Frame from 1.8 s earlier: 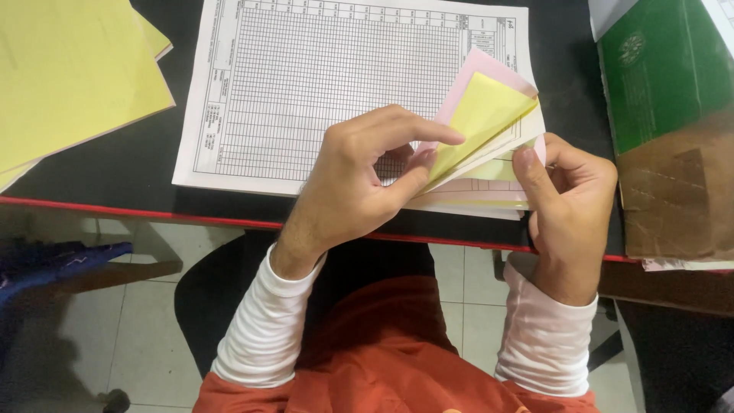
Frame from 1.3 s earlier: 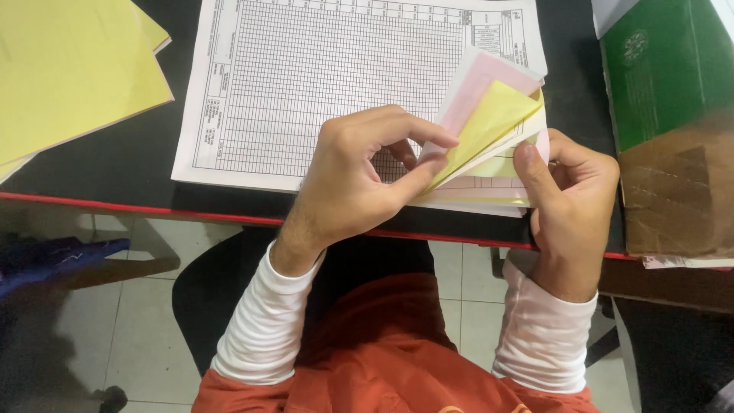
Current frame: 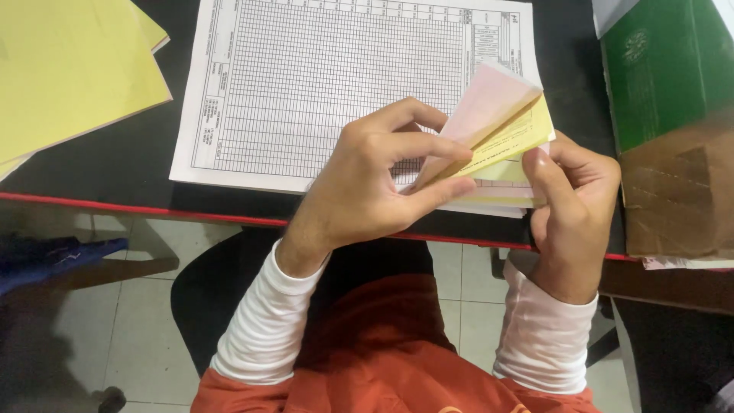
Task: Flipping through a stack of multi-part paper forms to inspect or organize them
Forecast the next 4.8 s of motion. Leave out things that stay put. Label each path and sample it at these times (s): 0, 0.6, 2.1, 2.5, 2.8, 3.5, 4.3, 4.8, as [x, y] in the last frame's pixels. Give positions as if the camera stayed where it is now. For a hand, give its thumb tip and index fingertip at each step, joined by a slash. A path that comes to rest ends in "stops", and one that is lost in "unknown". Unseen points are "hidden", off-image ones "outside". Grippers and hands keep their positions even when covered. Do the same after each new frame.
left hand: [468, 184]/[466, 154] [452, 152]/[440, 148] [470, 188]/[462, 93] [433, 140]/[459, 86] [470, 188]/[482, 116] [472, 177]/[467, 122] [448, 127]/[403, 163] [449, 127]/[389, 142]
right hand: [531, 151]/[526, 179] [530, 151]/[523, 173] [515, 161]/[562, 115] [522, 148]/[519, 169] [533, 146]/[521, 167] [521, 158]/[568, 111] [526, 158]/[539, 133] [518, 160]/[534, 142]

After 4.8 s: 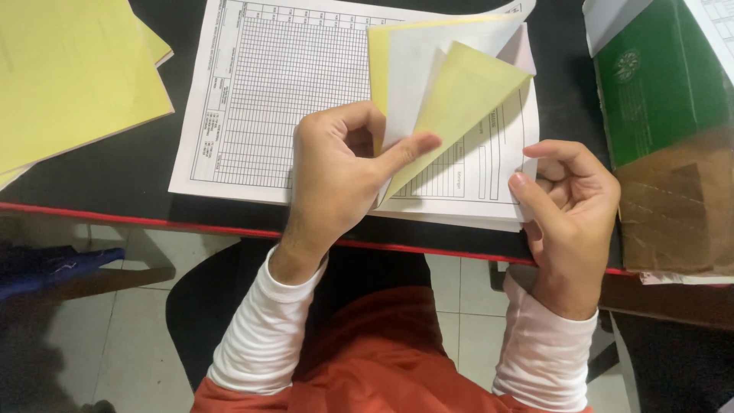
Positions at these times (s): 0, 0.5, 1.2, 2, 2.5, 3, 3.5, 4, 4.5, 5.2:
left hand: [443, 144]/[383, 158] [424, 140]/[437, 116] [448, 173]/[449, 150] [415, 143]/[417, 80] [455, 204]/[450, 137] [437, 147]/[428, 152] [432, 147]/[402, 118] [431, 153]/[456, 96] [449, 180]/[463, 127] [441, 149]/[439, 139]
right hand: [512, 176]/[528, 158] [512, 167]/[550, 124] [559, 153]/[513, 160] [513, 175]/[530, 149] [536, 156]/[530, 170] [508, 180]/[531, 131] [499, 169]/[520, 143] [509, 181]/[526, 136] [520, 163]/[523, 144] [533, 158]/[523, 189]

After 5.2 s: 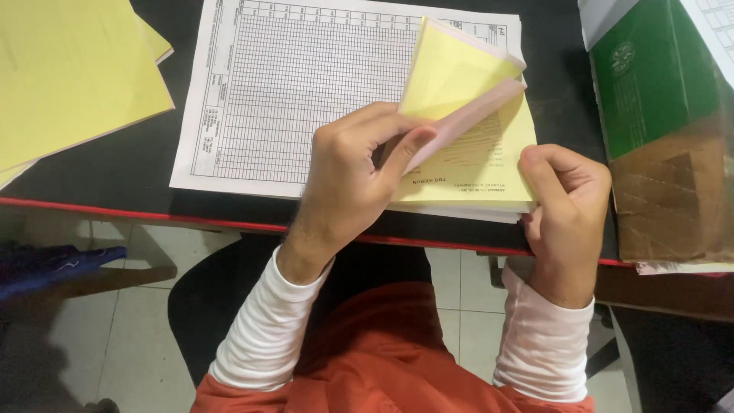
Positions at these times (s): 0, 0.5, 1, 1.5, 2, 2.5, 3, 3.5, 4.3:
left hand: [436, 140]/[434, 131] [424, 122]/[416, 121] [455, 162]/[421, 147] [452, 169]/[465, 122] [436, 167]/[457, 116] [428, 131]/[430, 127] [435, 135]/[424, 133] [432, 130]/[379, 121] [457, 180]/[453, 116]
right hand: [528, 150]/[519, 181] [519, 150]/[527, 187] [565, 149]/[494, 143] [503, 163]/[547, 127] [534, 152]/[537, 132] [531, 160]/[533, 143] [522, 166]/[506, 153] [510, 170]/[518, 144] [514, 154]/[509, 170]

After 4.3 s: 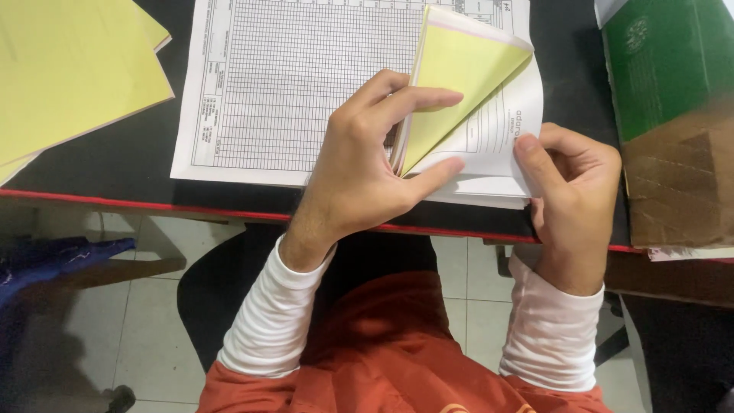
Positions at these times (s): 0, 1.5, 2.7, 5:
bundle of grid forms with yellow back: [356, 85] [355, 87] [355, 80] [159, 113]
left hand: [460, 165]/[455, 98] [450, 135]/[435, 138] [432, 161]/[465, 97] outside
right hand: [520, 136]/[515, 153] [514, 136]/[522, 167] [606, 134]/[513, 122] unknown

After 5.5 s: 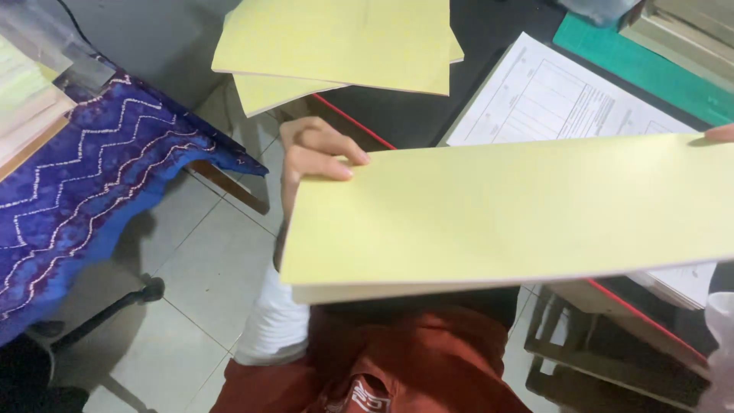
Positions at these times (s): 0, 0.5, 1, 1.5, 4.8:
bundle of grid forms with yellow back: [522, 210] [534, 258] [533, 267] [580, 214] [341, 38]
left hand: [337, 201]/[347, 174] [360, 278]/[389, 305] [388, 327]/[392, 331] [378, 241]/[390, 201] [248, 30]/[242, 27]

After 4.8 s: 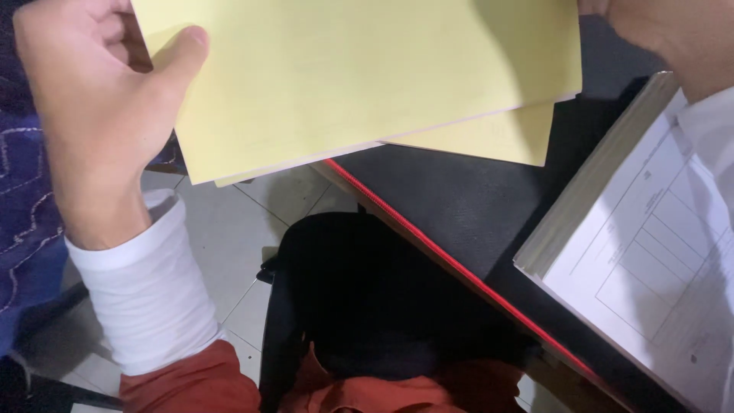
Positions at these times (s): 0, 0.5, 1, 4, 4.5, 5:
bundle of grid forms with yellow back: [367, 52] [376, 58] [374, 28] [446, 54] stops
thick stack of white table forms: [665, 258] [665, 258] [665, 258] [665, 258] outside outside
left hand: [194, 36]/[180, 37] [184, 29]/[123, 63] [191, 37]/[157, 51] outside outside outside

